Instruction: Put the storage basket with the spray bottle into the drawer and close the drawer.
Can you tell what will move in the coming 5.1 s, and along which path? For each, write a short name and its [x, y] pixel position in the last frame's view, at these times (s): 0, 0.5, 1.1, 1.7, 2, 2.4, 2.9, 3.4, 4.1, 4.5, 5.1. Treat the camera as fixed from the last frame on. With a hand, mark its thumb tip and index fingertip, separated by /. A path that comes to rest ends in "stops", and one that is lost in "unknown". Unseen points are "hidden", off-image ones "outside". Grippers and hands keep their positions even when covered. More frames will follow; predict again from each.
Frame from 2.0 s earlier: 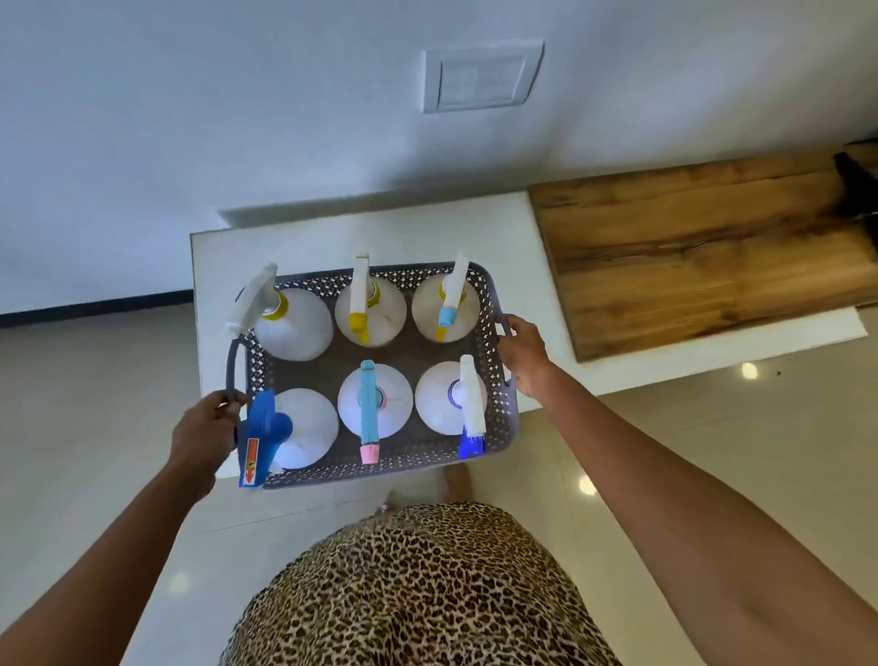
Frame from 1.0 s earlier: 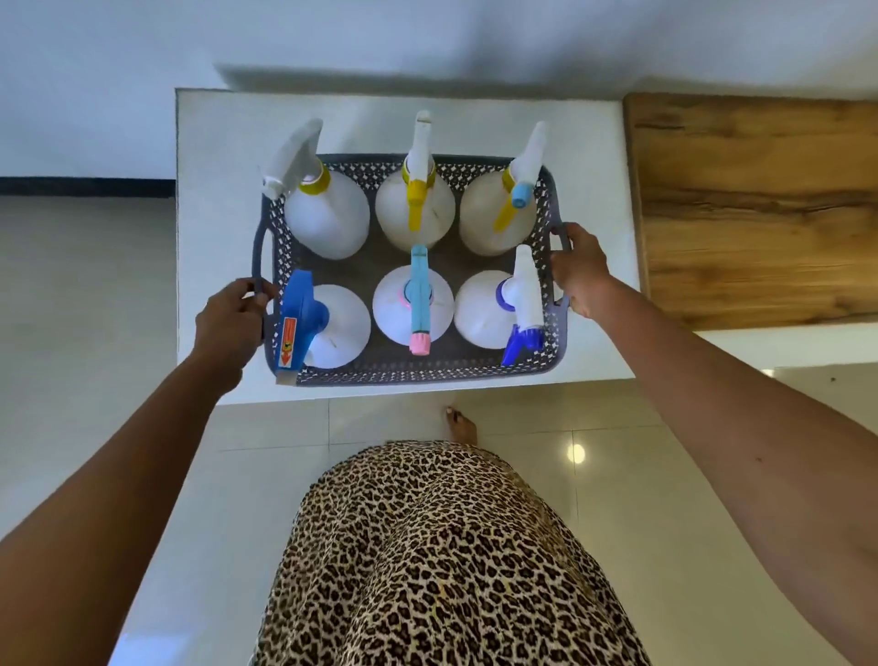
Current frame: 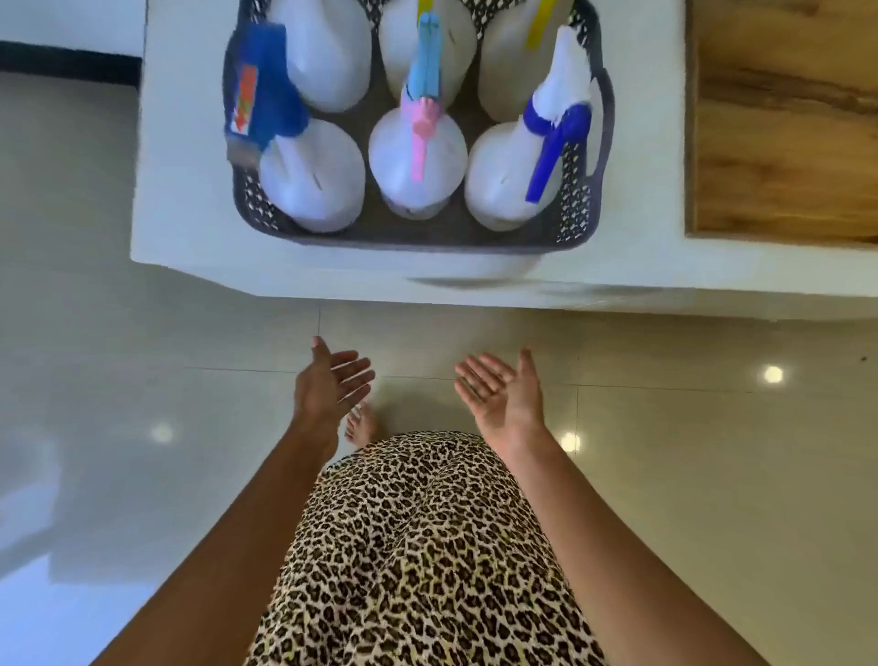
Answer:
white drawer: [425, 286] [425, 286] [417, 263] [417, 288] [417, 310] [419, 322] [422, 358] [422, 358] [418, 378] [416, 416] [416, 418]
left hand: [321, 340]/[365, 355] [330, 331]/[376, 334] [339, 298]/[385, 298] [340, 319]/[387, 319] [335, 359]/[386, 353] [344, 372]/[382, 372] [416, 445]/[418, 421] [403, 416]/[366, 346] [396, 508]/[382, 437] [380, 573]/[370, 527] [389, 597]/[371, 533]
right hand: [521, 344]/[472, 352] [499, 324]/[447, 332] [499, 301]/[447, 296] [498, 326]/[444, 319] [497, 362]/[443, 353] [493, 375]/[445, 371] [435, 446]/[440, 418] [433, 395]/[462, 339] [444, 477]/[463, 457] [444, 549]/[459, 529] [432, 578]/[462, 546]

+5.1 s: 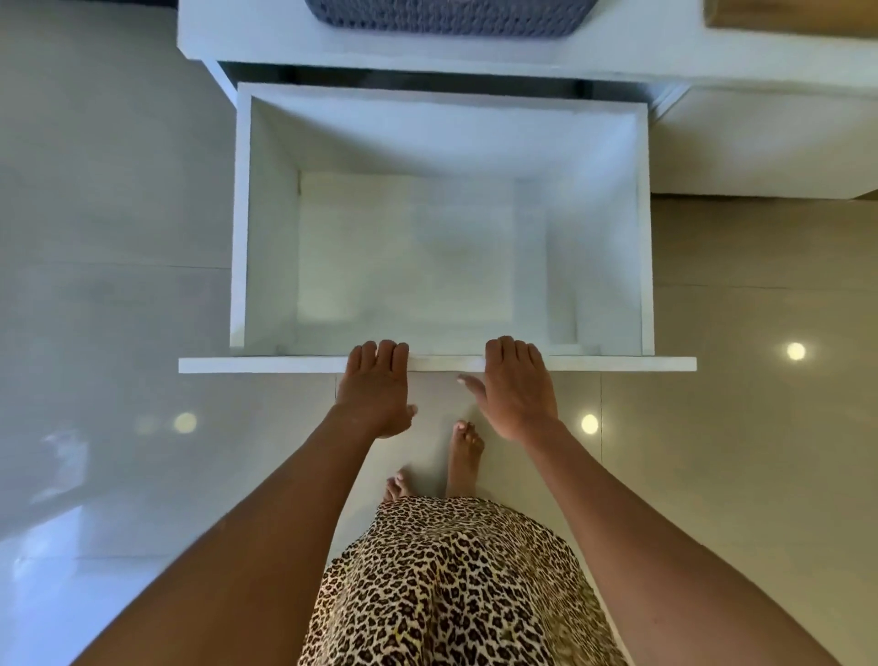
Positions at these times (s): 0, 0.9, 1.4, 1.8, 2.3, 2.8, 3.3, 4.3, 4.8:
gray plastic basket with spray bottles: [450, 15] [450, 15] outside [454, 47] [471, 245] [457, 256] [446, 259] [447, 237] [447, 237]
left hand: [419, 393]/[399, 332] outside outside outside [307, 185]/[325, 174] [344, 242]/[350, 236] [348, 263]/[353, 255] [428, 356]/[399, 310] [400, 416]/[397, 339]
right hand: [463, 372]/[492, 350] outside outside outside [635, 174]/[629, 171] [580, 224]/[578, 222] [553, 250]/[551, 247] [480, 333]/[504, 300] [442, 428]/[473, 356]

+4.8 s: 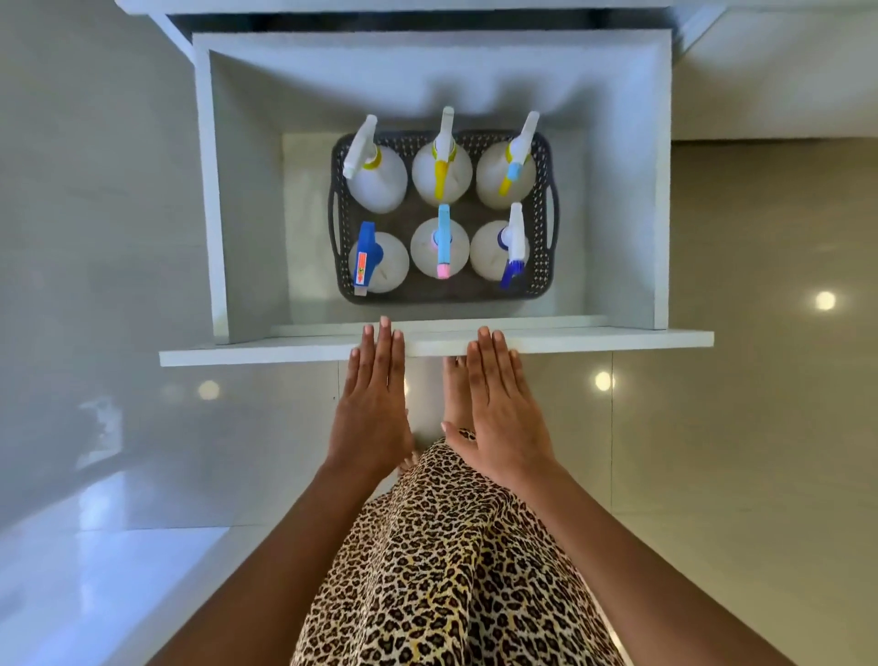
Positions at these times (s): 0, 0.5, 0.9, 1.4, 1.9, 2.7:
white drawer: [438, 247] [440, 201] [438, 157] [439, 114] [435, 101] [431, 94]
left hand: [400, 407]/[391, 329] [395, 340]/[393, 249] [392, 248]/[389, 149] [386, 102]/outside [341, 31]/outside [358, 43]/outside
right hand: [443, 419]/[474, 344] [441, 338]/[479, 266] [434, 264]/[475, 166] [489, 126]/[489, 24] [488, 52]/outside [477, 40]/outside

